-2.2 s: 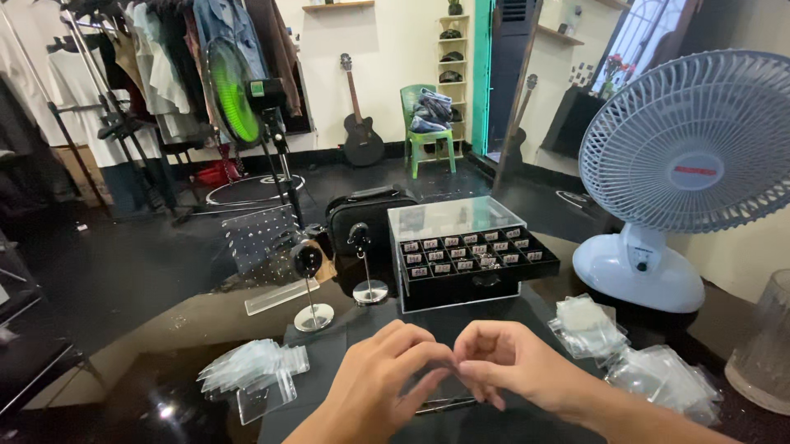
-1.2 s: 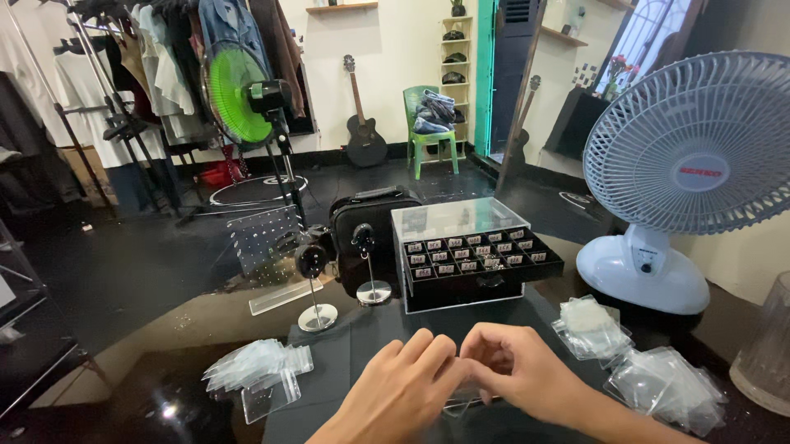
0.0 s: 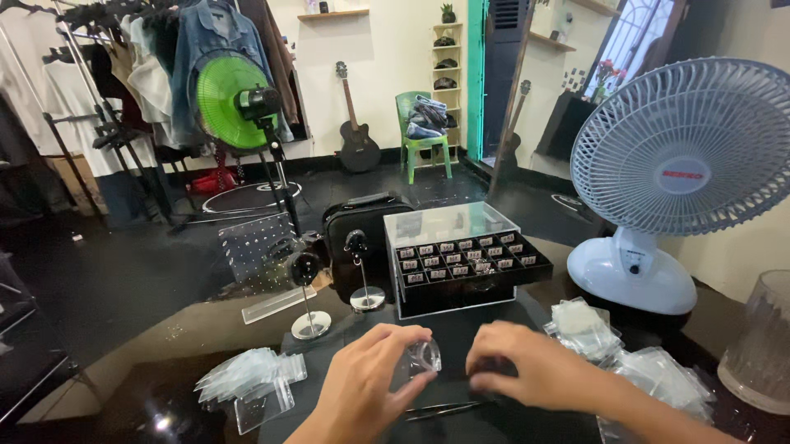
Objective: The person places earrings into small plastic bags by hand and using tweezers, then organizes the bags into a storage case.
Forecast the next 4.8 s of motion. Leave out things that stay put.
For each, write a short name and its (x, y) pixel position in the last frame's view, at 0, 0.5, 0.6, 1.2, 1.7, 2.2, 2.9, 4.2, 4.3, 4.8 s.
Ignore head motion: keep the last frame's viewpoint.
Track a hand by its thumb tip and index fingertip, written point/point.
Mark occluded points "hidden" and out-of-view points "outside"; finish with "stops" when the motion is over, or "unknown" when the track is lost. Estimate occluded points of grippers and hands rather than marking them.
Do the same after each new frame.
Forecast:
small clear zip bag: (420, 359) (394, 340) (389, 336) (405, 342) (405, 347) (409, 347) (412, 352) (412, 366) (418, 372) (443, 369)
metal tweezers: (442, 409) (478, 290) (484, 269) (495, 262) (509, 255) (507, 260) (503, 260) (460, 370) (462, 373) (480, 395)
left hand: (433, 373)/(426, 338) (415, 346)/(400, 322) (409, 342)/(387, 317) (423, 356)/(411, 323) (424, 360)/(414, 325) (428, 361)/(414, 327) (430, 368)/(418, 333) (431, 359)/(414, 353) (435, 368)/(414, 344) (455, 378)/(436, 369)
right hand: (469, 388)/(471, 380) (477, 337)/(479, 339) (508, 283)/(504, 276) (521, 256)/(518, 258) (533, 250)/(528, 255) (532, 252)/(527, 259) (524, 254)/(519, 257) (483, 351)/(483, 356) (481, 366)/(485, 369) (457, 356)/(464, 365)

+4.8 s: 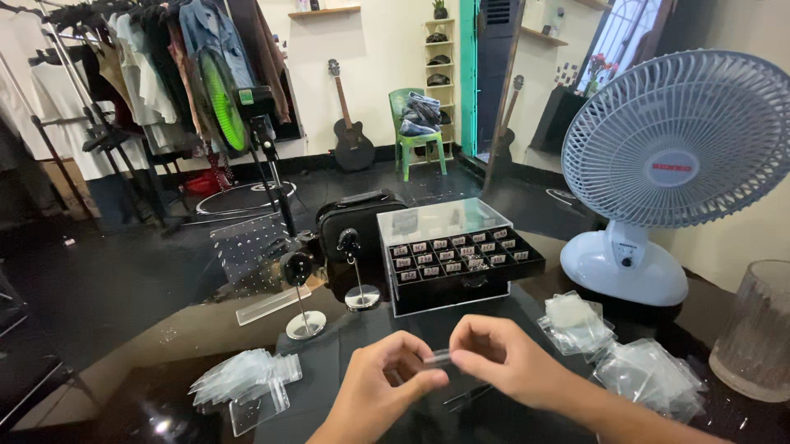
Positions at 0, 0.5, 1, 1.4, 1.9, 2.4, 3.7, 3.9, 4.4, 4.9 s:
small clear zip bag: (437, 368) (449, 374) (450, 375) (446, 387) (437, 365) (261, 409) stops
small clear zip bag: hidden hidden hidden hidden hidden hidden (576, 363) (466, 389) (448, 395) (455, 395)
left hand: (448, 377)/(430, 368) (447, 374)/(436, 379) (436, 371)/(432, 380) (441, 372)/(437, 377) (432, 354)/(430, 362) (277, 379)/(277, 375) (405, 364)/(395, 371) (428, 359)/(429, 345) (433, 374)/(450, 388) (450, 389)/(447, 388)
right hand: (450, 355)/(457, 364) (449, 367)/(452, 373) (447, 366)/(447, 370) (445, 368)/(451, 376) (448, 351)/(451, 362) (535, 270)/(527, 280) (570, 335)/(579, 336) (472, 374)/(480, 372) (450, 378)/(453, 391) (452, 365)/(462, 373)

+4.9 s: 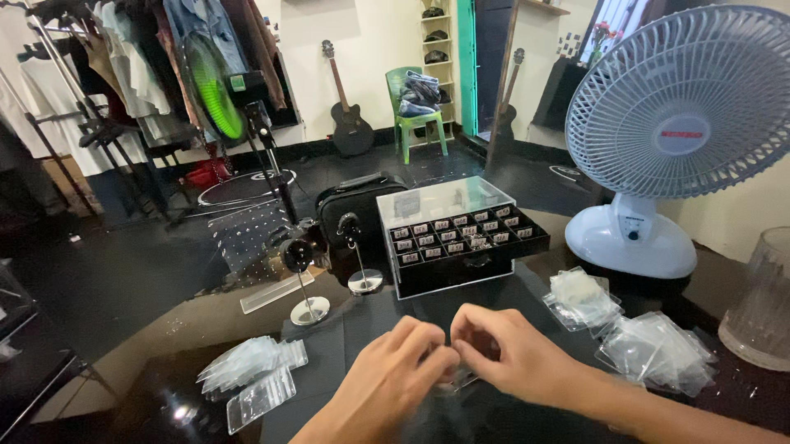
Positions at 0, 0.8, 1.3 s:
metal tweezers: hidden (473, 375) (495, 239)
small clear zip bag: (454, 375) (414, 345) (407, 341)
left hand: (449, 369)/(446, 369) (428, 353)/(419, 324) (421, 350)/(413, 321)
right hand: (451, 345)/(461, 354) (496, 376)/(493, 368) (516, 255)/(507, 247)

